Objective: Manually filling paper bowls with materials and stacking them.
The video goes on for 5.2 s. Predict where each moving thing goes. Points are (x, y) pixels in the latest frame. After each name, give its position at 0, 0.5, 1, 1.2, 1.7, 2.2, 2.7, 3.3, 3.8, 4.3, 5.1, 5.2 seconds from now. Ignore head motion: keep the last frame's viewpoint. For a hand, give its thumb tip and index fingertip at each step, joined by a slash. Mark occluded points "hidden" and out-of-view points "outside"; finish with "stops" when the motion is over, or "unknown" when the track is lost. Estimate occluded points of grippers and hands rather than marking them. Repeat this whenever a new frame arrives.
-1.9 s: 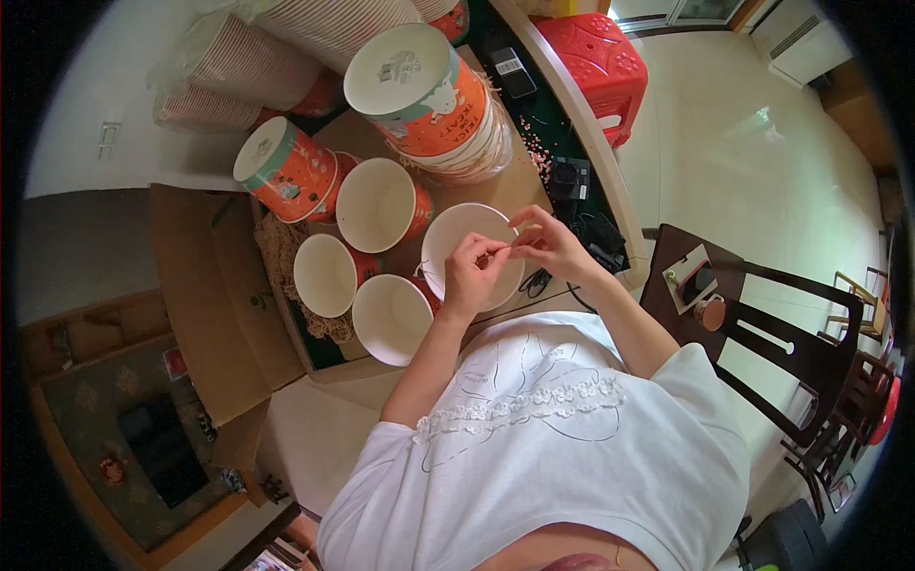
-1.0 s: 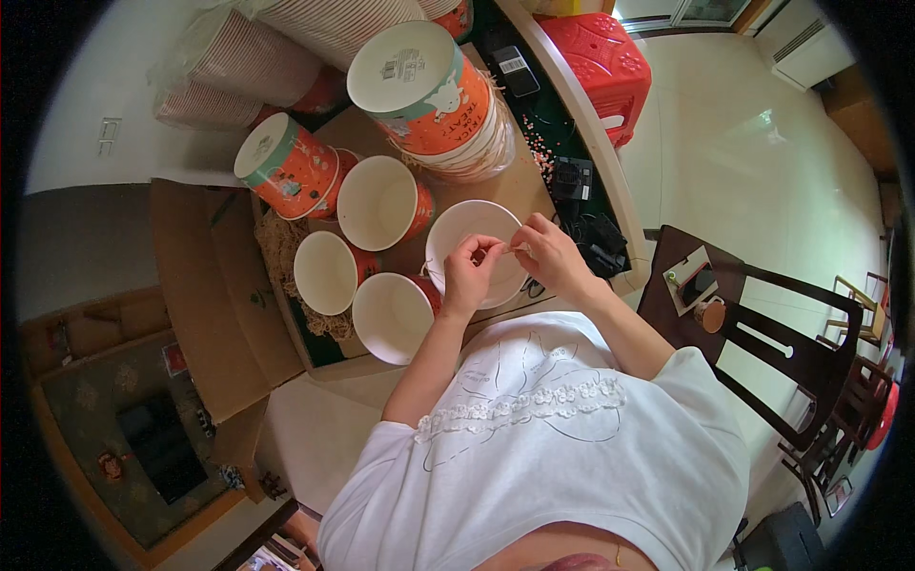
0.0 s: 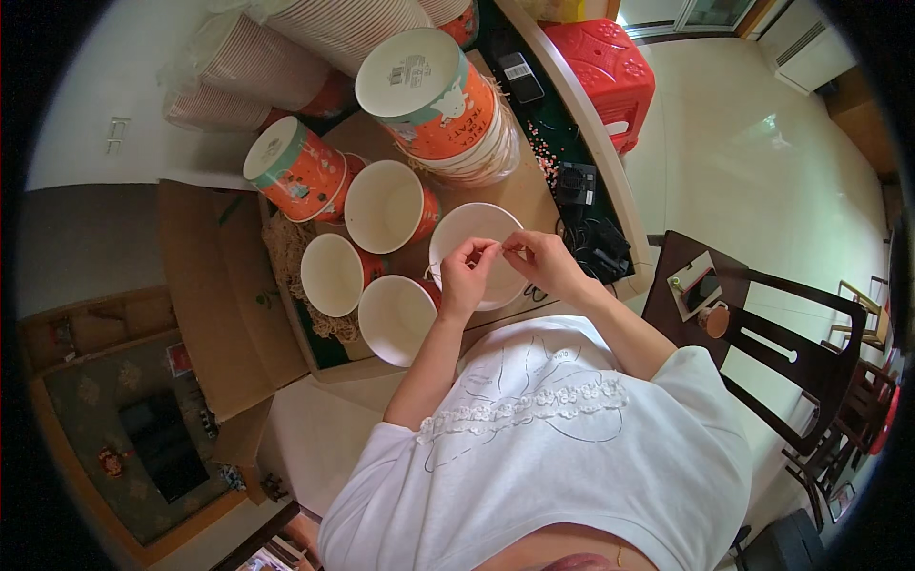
orange paper bowl with white interior: (478, 254) (474, 255) (476, 256) (479, 256) (488, 265) (496, 264) (503, 260) (503, 259) (486, 220) (368, 5) (409, 65) (408, 65)
piece of tan twine: (500, 248) (498, 248) (502, 249) (505, 250) (510, 256) (528, 270) (486, 229) (495, 246) (498, 237) hidden hidden hidden
left hand: (495, 247)/(496, 245) (492, 246)/(493, 248) (494, 242)/(489, 244) (497, 247)/(489, 241) (504, 272)/(500, 274) (517, 316)/(511, 318) (441, 248)/(437, 245) (453, 271)/(451, 279) (433, 273)/(423, 273) (324, 120)/(309, 111) (422, 158)/(414, 154) (416, 155)/(413, 153)
right hand: (511, 258)/(509, 251) (510, 259)/(510, 252) (510, 256)/(514, 253) (515, 256)/(518, 251) (520, 250)/(520, 245) (539, 233)/(539, 230) (538, 222)/(543, 221) (548, 220)/(551, 227) (583, 210)/(576, 212) outside (508, 41)/(507, 45) (510, 38)/(509, 45)

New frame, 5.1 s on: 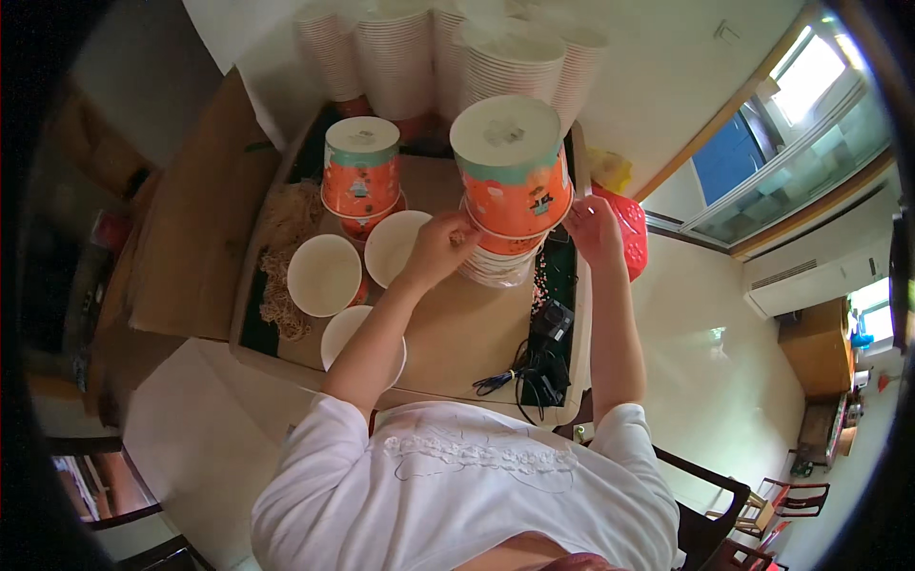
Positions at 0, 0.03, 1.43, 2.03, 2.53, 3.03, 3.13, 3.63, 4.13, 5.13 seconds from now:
orange paper bowl with white interior: (512, 164) (511, 163) (531, 179) (517, 198) (516, 199) (517, 199) (522, 196) (521, 195) (514, 198) (514, 198)
orange paper bowl with white interior: (357, 344) (357, 344) (357, 344) (357, 344) (367, 347) (430, 347) (427, 345) (386, 332) stops
left hand: (477, 239)/(471, 231) (474, 233)/(471, 230) (458, 211)/(461, 218) (489, 286)/(482, 292) (333, 343)/(318, 329) (391, 342)/(386, 330) (396, 337)/(387, 322) (506, 226)/(524, 199) (391, 246)/(381, 208) (303, 318)/(305, 317)
right hand: (587, 197)/(585, 200) (589, 196)/(585, 200) (572, 201)/(564, 199) (582, 211)/(584, 202) (529, 196)/(521, 183) (551, 194)/(547, 180) (586, 207)/(584, 199) (559, 254)/(554, 258) (529, 282)/(528, 273) (467, 322)/(460, 308)

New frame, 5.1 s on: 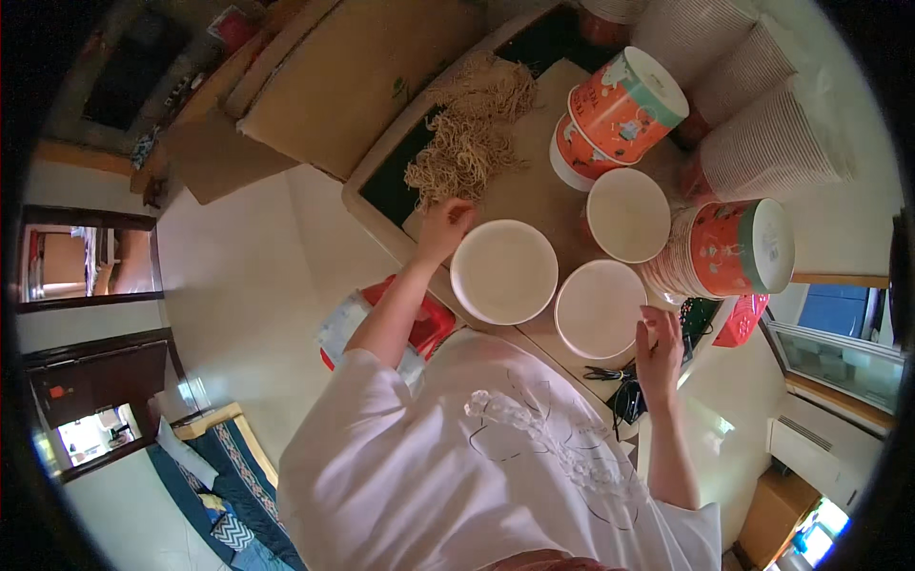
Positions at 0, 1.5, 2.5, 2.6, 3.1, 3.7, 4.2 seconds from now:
piece of tan twine: hidden (510, 336) (613, 355) (620, 357) (605, 348) (607, 353) (627, 341)
left hand: (462, 207)/(461, 206) (563, 378)/(560, 372) (583, 351)/(609, 333) (609, 366)/(627, 351) (601, 349)/(596, 352) (608, 344)/(599, 363) (600, 324)/(605, 311)
right hand: (645, 326)/(648, 309) (617, 325)/(600, 327) (632, 364)/(618, 363) (618, 360)/(607, 357) (609, 358)/(610, 357) (610, 359)/(611, 353) (630, 331)/(627, 330)

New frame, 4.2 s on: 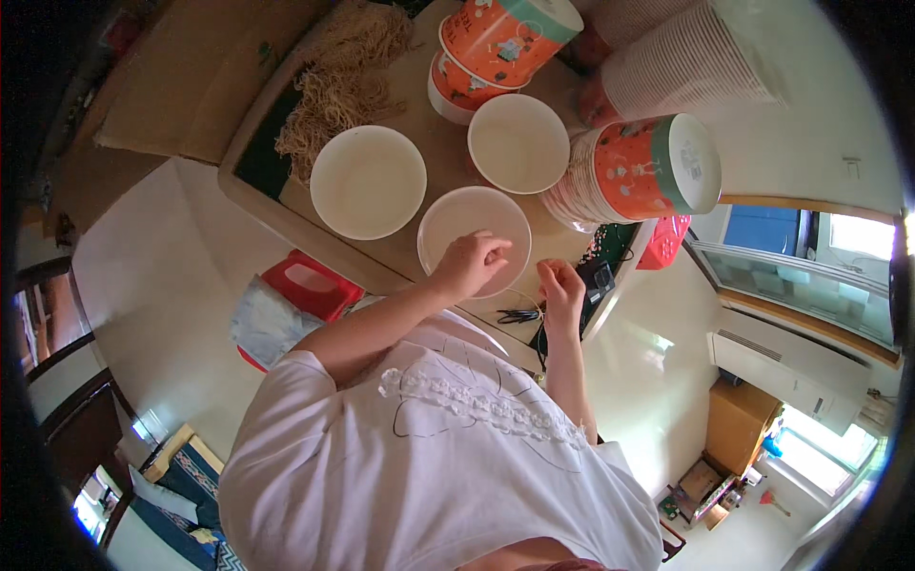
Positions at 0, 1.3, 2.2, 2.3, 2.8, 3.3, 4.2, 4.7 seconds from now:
piece of tan twine: (538, 278) (511, 257) (518, 251) (519, 253) (518, 251) (511, 251) stops
left hand: (503, 264)/(507, 249) (510, 251)/(508, 253) (517, 269)/(515, 266) (519, 264)/(518, 263) (512, 245)/(515, 251) (506, 252)/(510, 253) (505, 246)/(502, 247) (504, 243)/(500, 243)
right hand: (539, 267)/(536, 267) (518, 271)/(513, 263) (524, 255)/(522, 252) (524, 258)/(523, 254) (523, 260)/(525, 253) (518, 263)/(519, 252) (505, 263)/(510, 258) (508, 260)/(511, 255)

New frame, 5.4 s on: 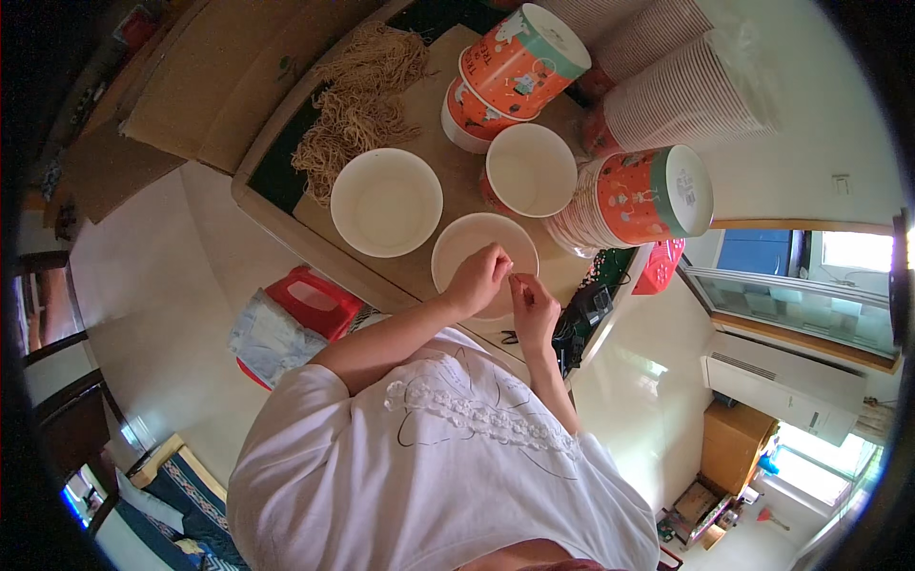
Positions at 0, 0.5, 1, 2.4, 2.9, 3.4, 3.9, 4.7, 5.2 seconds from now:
piece of tan twine: (512, 273) (518, 270) (519, 275) (502, 274) (519, 288) (529, 293) (541, 286) (543, 300) (540, 306)
left hand: (509, 265)/(503, 262) (515, 267)/(509, 261) (512, 276)/(509, 268) (509, 241)/(509, 240) (515, 310)/(510, 295) (479, 325)/(484, 317) (513, 309)/(525, 293) (530, 304)/(531, 298) (534, 307)/(528, 304)
right hand: (517, 282)/(519, 280) (522, 285)/(524, 279) (533, 284)/(533, 277) (488, 328)/(492, 326) (536, 285)/(520, 284) (587, 258)/(574, 255) (563, 291)/(556, 273) (554, 307)/(560, 277) (538, 312)/(545, 298)

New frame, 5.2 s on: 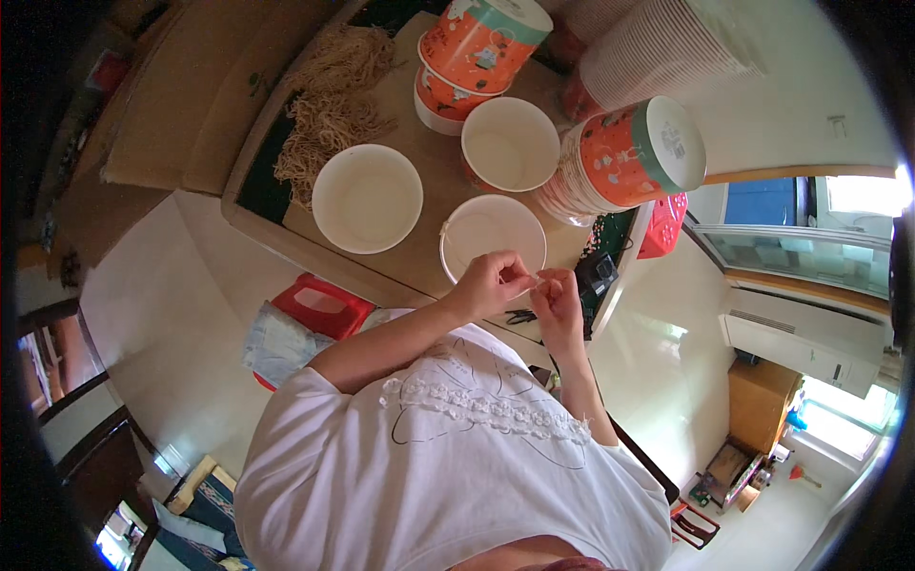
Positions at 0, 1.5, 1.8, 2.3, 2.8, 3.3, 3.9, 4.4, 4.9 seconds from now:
piece of tan twine: (536, 283) (470, 255) (469, 254) (464, 258) (464, 265) (521, 263) stops
left hand: (531, 284)/(524, 282) (527, 276)/(528, 267) (527, 277)/(526, 273) (524, 261)/(520, 258) (523, 264)/(518, 253) (527, 285)/(522, 276) (516, 288)/(519, 282) (521, 263)/(521, 269) (513, 254)/(516, 259)
right hand: (535, 288)/(540, 274) (540, 279)/(538, 281) (539, 276)/(535, 278) (544, 283)/(546, 280) (529, 264)/(532, 261) (534, 258)/(533, 255) (534, 257)/(532, 255) (526, 271)/(524, 268) (524, 270)/(525, 257)

